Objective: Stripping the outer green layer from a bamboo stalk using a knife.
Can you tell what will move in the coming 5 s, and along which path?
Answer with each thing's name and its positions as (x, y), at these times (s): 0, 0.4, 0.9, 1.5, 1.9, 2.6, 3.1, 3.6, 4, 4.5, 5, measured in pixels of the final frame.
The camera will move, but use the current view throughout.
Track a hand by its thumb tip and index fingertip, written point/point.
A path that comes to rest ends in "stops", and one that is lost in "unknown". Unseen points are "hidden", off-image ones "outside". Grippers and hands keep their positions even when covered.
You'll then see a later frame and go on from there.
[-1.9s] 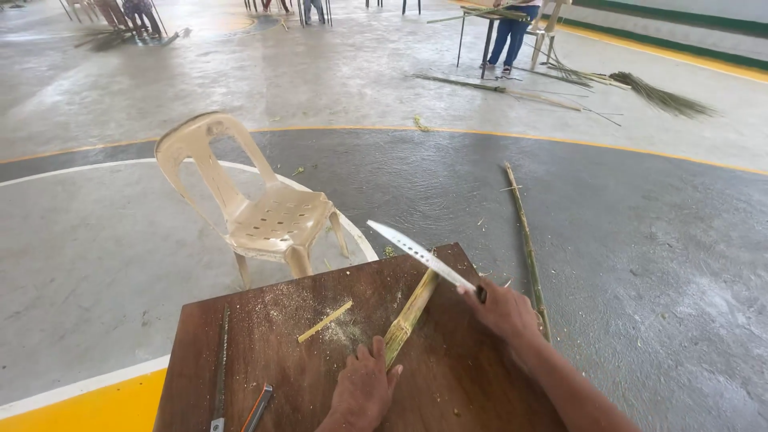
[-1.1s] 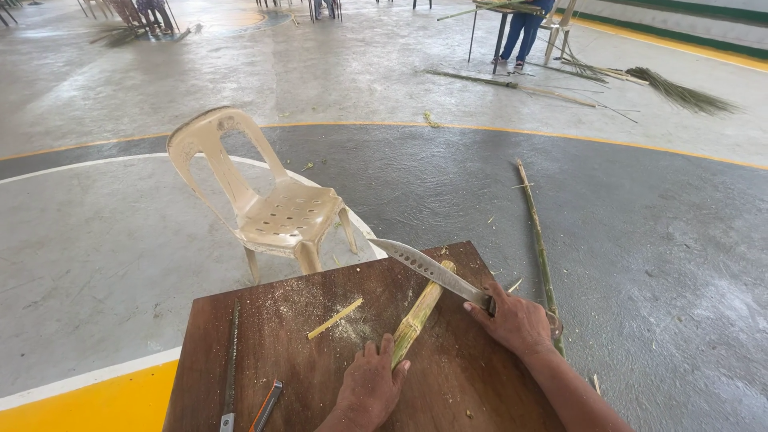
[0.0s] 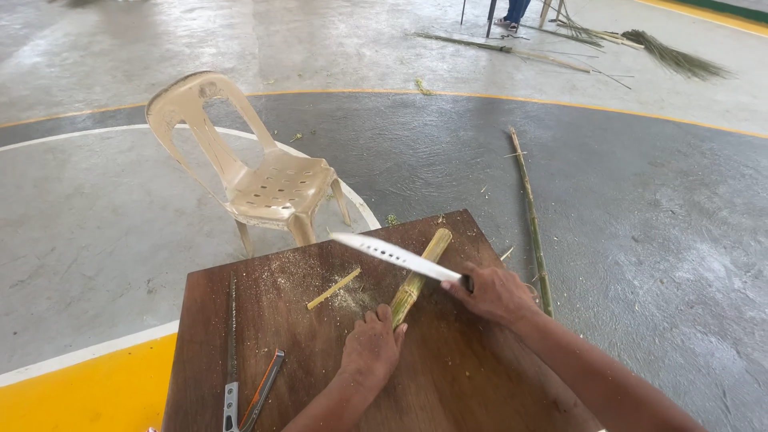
large knife with perforated blade: (408, 260) (402, 256) (428, 224) (413, 249) (415, 232) (414, 247) (406, 252) (420, 244) (427, 226) (427, 222) (415, 255)
left hand: (405, 326)/(382, 322) (407, 329)/(382, 321) (406, 330)/(382, 321) (405, 334)/(381, 324) (406, 334)/(381, 322) (406, 336)/(382, 323) (406, 338)/(382, 319) (406, 337)/(382, 318) (405, 340)/(382, 321) (407, 340)/(383, 322) (386, 349)/(381, 316)
right hand: (448, 283)/(465, 273) (439, 272)/(452, 264) (453, 249)/(467, 254) (445, 268)/(452, 260) (445, 255)/(458, 249) (444, 259)/(457, 255) (441, 268)/(453, 266) (456, 256)/(470, 251) (458, 254)/(467, 255) (457, 248)/(468, 250) (451, 267)/(465, 263)

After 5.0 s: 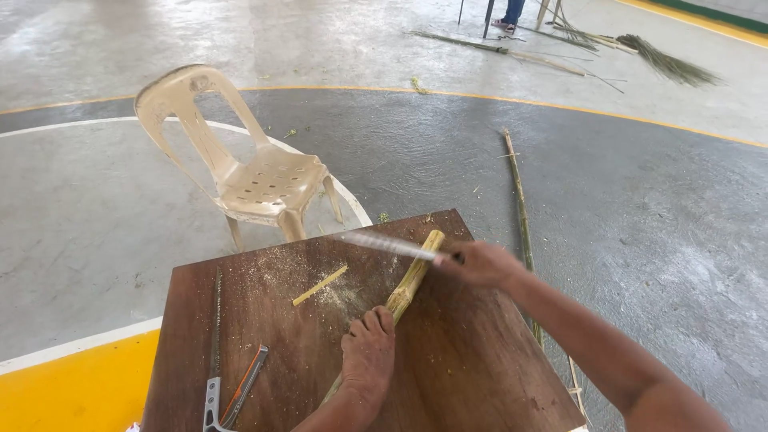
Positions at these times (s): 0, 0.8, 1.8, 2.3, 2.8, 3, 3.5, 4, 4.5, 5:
large knife with perforated blade: (404, 250) (404, 242) (402, 245) (400, 246) (390, 256) (382, 262) (382, 269) (413, 241) (396, 253) (391, 246)
left hand: (373, 342)/(369, 309) (398, 330)/(372, 310) (396, 312)/(373, 305) (396, 311)/(373, 308) (393, 324)/(368, 325) stops
right hand: (440, 262)/(453, 259) (448, 270)/(457, 261) (432, 273)/(457, 249) (432, 274)/(454, 261) (425, 283)/(442, 252) (421, 288)/(442, 278) (420, 286)/(434, 279) (435, 258)/(452, 261) (430, 282)/(445, 281) (426, 264)/(435, 262)

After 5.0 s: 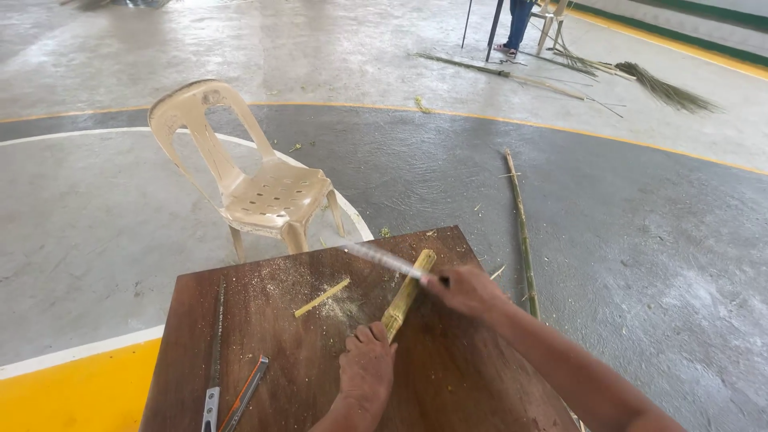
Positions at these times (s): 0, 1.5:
large knife with perforated blade: (394, 264) (417, 257)
right hand: (428, 282)/(437, 281) (445, 282)/(468, 290)

